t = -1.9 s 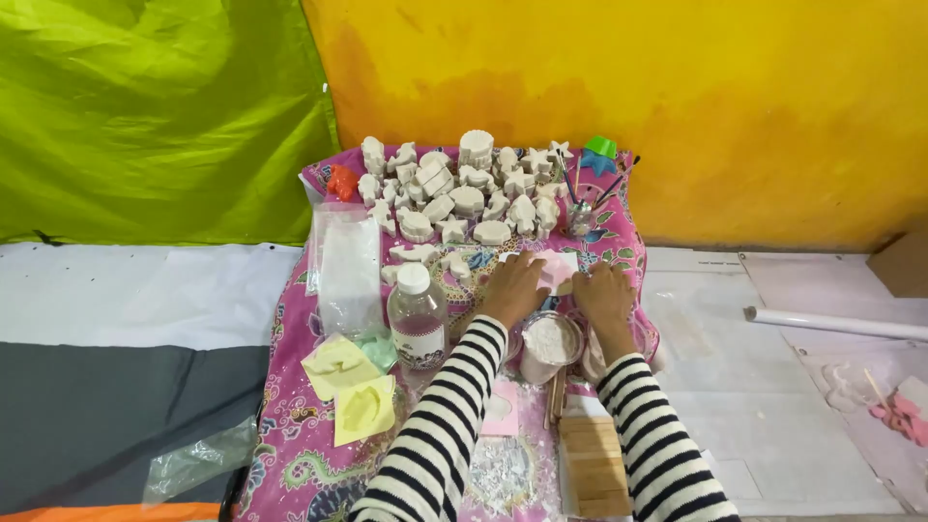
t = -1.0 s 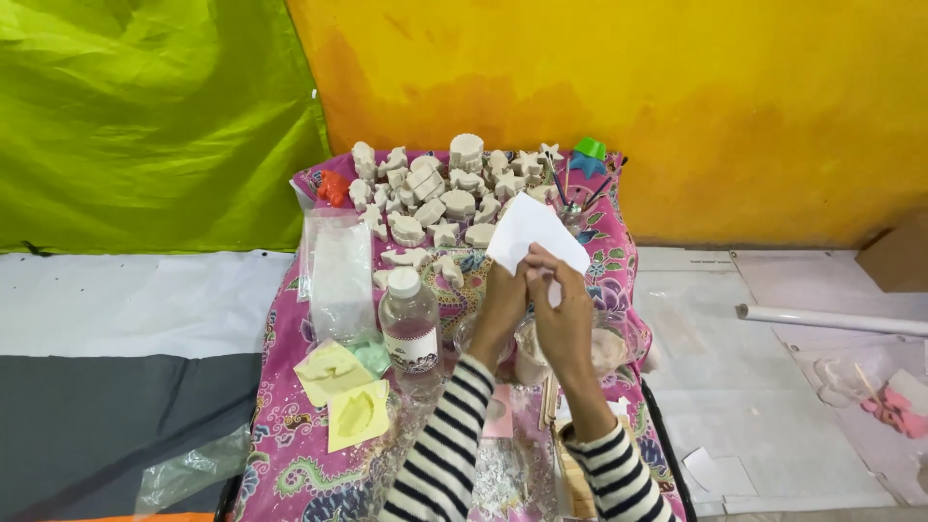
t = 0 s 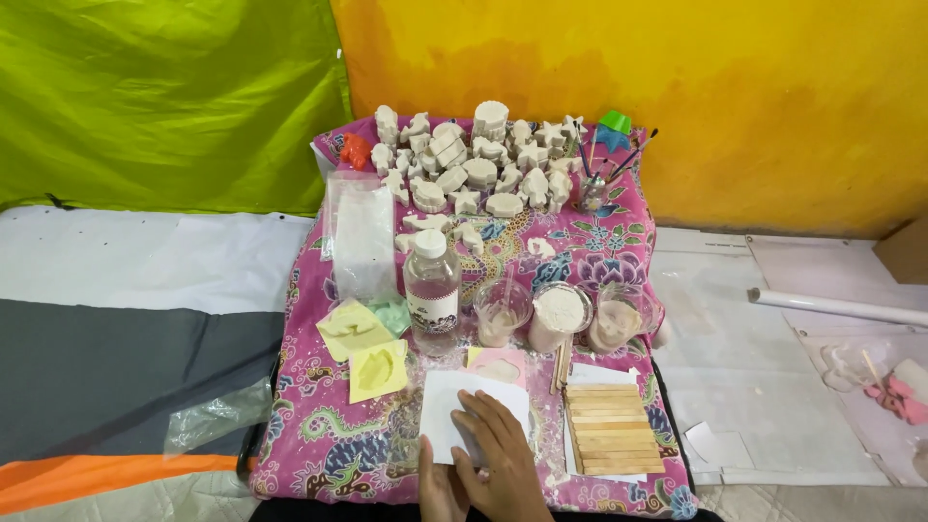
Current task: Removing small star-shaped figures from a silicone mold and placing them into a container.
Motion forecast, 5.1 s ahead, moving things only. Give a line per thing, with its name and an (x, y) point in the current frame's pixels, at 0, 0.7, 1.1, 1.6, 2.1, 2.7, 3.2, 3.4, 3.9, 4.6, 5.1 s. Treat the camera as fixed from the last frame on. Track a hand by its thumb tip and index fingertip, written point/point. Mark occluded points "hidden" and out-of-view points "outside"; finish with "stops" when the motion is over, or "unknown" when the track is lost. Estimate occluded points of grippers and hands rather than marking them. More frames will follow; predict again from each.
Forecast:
white paper square: (473, 413) (469, 392) (463, 399) (478, 396) (501, 392) (503, 387) (505, 383) (506, 382) (511, 377) stops
left hand: (423, 444)/(449, 418) (439, 413)/(461, 397) (451, 413)/(451, 396) (462, 410)/(461, 380) (474, 403)/(471, 375) (474, 403)/(468, 376) (464, 407)/(467, 378) (462, 405)/(467, 379) (453, 402)/(463, 382) (444, 405)/(457, 393) (437, 406)/(446, 391)
right hand: (452, 450)/(453, 416) (465, 421)/(464, 395) (459, 442)/(456, 404) (469, 423)/(473, 397) (490, 401)/(491, 422) (493, 397)/(487, 422) (502, 397)/(495, 411) (502, 394)/(496, 408) (510, 387)/(501, 397) (522, 384)/(510, 383) (527, 382)/(515, 383)

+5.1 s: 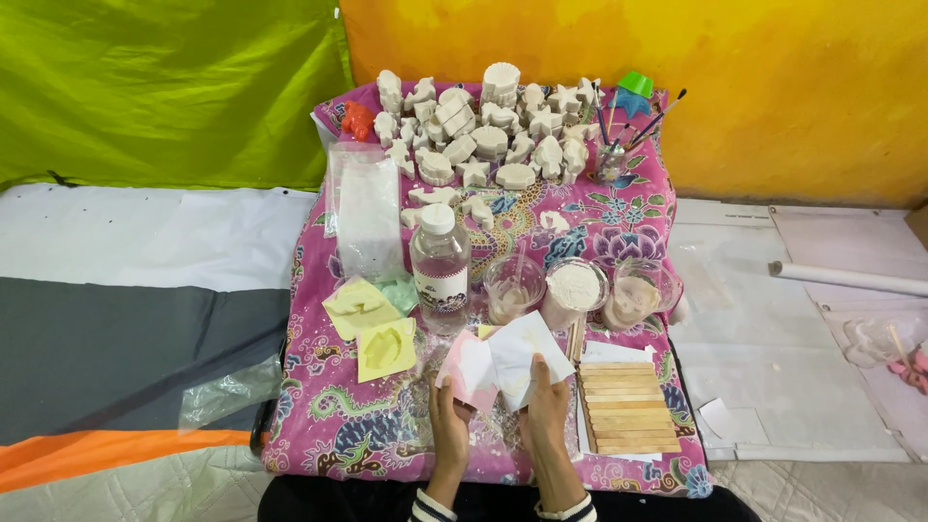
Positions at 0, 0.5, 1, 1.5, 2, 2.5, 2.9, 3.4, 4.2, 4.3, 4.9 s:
pink silicone star mold: (468, 370) (469, 359) (465, 343) (465, 339) (468, 341) (445, 350) (453, 353) (454, 357) (458, 338) (452, 341) (445, 342)
white paper square: (528, 358) (537, 349) (536, 340) (536, 345) (542, 349) (481, 358) (485, 362) (481, 368) (469, 394) (480, 391) (575, 377)
left hand: (447, 385)/(456, 369) (447, 372)/(457, 355) (442, 352)/(448, 335) (442, 347)/(453, 335) (446, 354)/(456, 340) (442, 367)/(455, 344) (457, 364)/(459, 339) (464, 368)/(468, 342) (476, 379)/(447, 354) (478, 373)/(449, 352) (432, 361)/(442, 346)
right hand: (539, 360)/(526, 361) (548, 351)/(540, 349) (551, 341)/(546, 342) (558, 345)/(549, 350) (541, 356)/(539, 345) (477, 382)/(477, 350) (500, 353)/(512, 346) (491, 370)/(492, 359) (496, 384)/(501, 373) (508, 382)/(515, 367) (544, 402)/(549, 376)

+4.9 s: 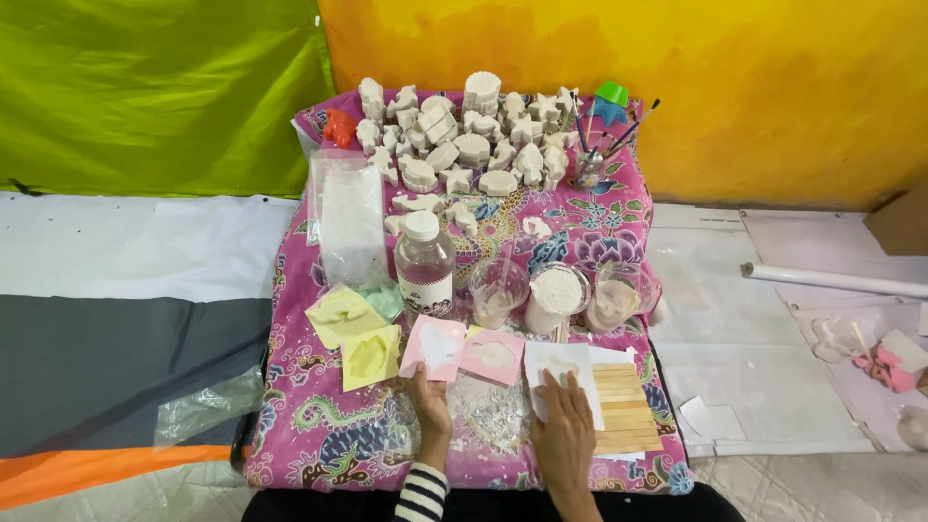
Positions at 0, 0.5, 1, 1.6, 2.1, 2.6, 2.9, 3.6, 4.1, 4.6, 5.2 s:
pink silicone star mold: (434, 349) (440, 349) (449, 352) (466, 354) (473, 355) (471, 357) (470, 356) (508, 370) stops
pink mold stacked on a yellow mold: (492, 355) (497, 353) (539, 365) (595, 373) (603, 371) stops
white plaster star figure: (436, 349) (443, 349) (452, 350) (469, 353) (476, 355) (474, 357) (472, 356) hidden hidden hidden hidden
left hand: (421, 368)/(430, 354) (425, 370)/(430, 350) (437, 369)/(441, 356) (451, 362)/(457, 347) (457, 363)/(465, 352) (454, 365)/(460, 351) (454, 366)/(460, 350) (508, 400)/(497, 373) (497, 382)/(485, 357) (504, 388)/(492, 361) (508, 386)/(495, 360)
right hand: (532, 407)/(537, 380) (510, 381)/(508, 372) (573, 376)/(571, 365) (620, 385)/(613, 368) (516, 388)/(525, 372) (539, 408)/(554, 385) (539, 404)/(543, 387) (524, 372)/(521, 353) (529, 368)/(522, 351) (528, 371)/(525, 369) (527, 378)/(529, 365)

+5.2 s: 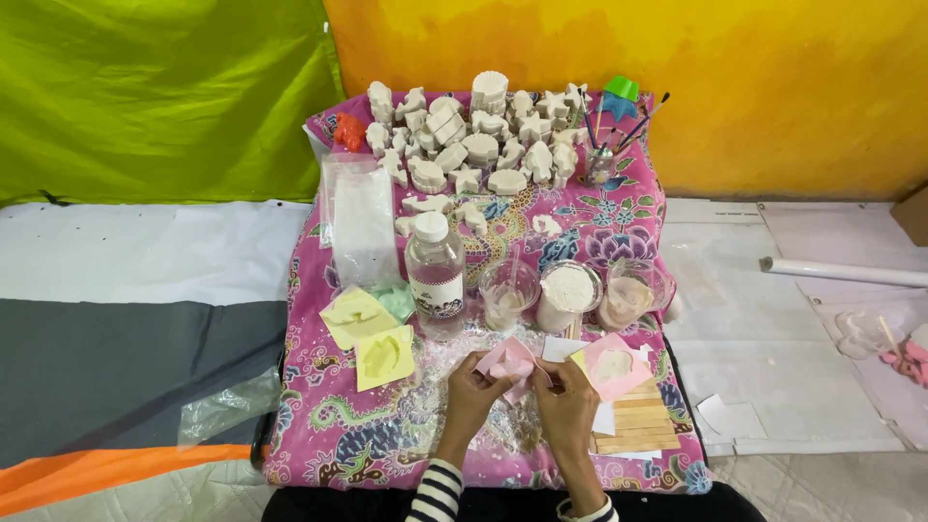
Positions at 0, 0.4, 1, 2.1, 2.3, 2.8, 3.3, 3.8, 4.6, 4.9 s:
pink silicone star mold: (509, 368) (506, 363) (502, 371) (511, 358) (508, 359) (514, 356) (506, 340) stops
left hand: (515, 382)/(501, 356) (511, 381)/(496, 353) (515, 383)/(496, 362) (519, 374)/(513, 372) (508, 367)/(503, 364) (478, 356)/(475, 348) (483, 346)/(486, 345) (475, 343)/(482, 344) (490, 351)/(488, 362) (490, 354)/(491, 362)
right hand: (533, 373)/(535, 361) (521, 375)/(526, 352) (530, 368)/(527, 355) (528, 379)/(525, 367) (528, 379)/(527, 368) (542, 373)/(541, 363) (530, 352)/(530, 339) (507, 365)/(523, 338) (487, 361)/(508, 337) (490, 361)/(503, 339)

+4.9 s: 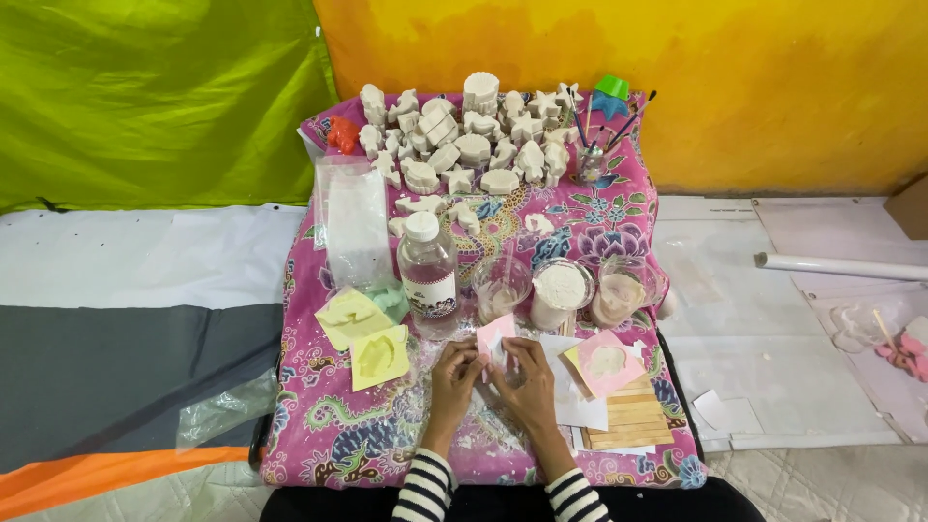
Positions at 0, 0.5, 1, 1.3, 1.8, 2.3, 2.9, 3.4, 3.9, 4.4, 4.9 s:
left hand: (486, 356)/(487, 364) (483, 363)/(482, 368) (481, 362)/(483, 367) (479, 364)/(482, 368) (478, 363)/(480, 367) stops
right hand: (486, 363)/(499, 341) (498, 369)/(498, 355) (482, 372)/(488, 355) (485, 371)/(489, 360) (503, 358)/(505, 354) (538, 347)/(539, 348) (483, 362)/(485, 356) (526, 353)/(533, 355) (484, 358)/(496, 348) (499, 349)/(501, 350) (520, 359)/(531, 340)

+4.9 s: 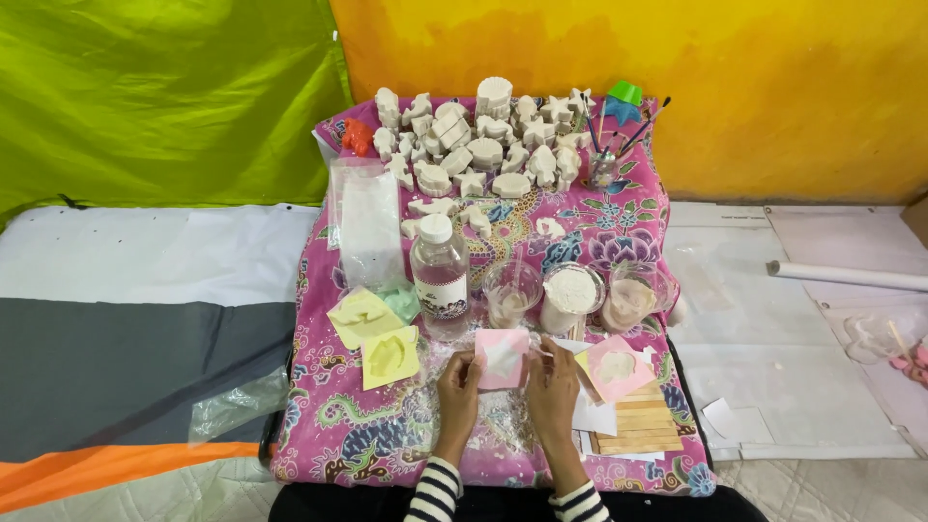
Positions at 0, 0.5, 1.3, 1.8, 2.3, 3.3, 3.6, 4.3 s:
pink silicone star mold: (502, 358) (501, 360) (503, 359) (505, 361) (501, 362) (503, 357) (505, 359) (526, 346)
left hand: (482, 364)/(486, 360) (478, 360)/(485, 367) (483, 360)/(490, 363) (478, 352)/(486, 369) (473, 349)/(486, 365) (476, 346)/(485, 356) (475, 345)/(488, 342) (514, 357)/(500, 326)
right hand: (531, 358)/(542, 339) (525, 366)/(520, 369) (527, 366)/(525, 365) (525, 363)/(520, 367) (526, 359)/(520, 362) (526, 359)/(519, 359) (524, 358)/(517, 356) (535, 353)/(534, 353)

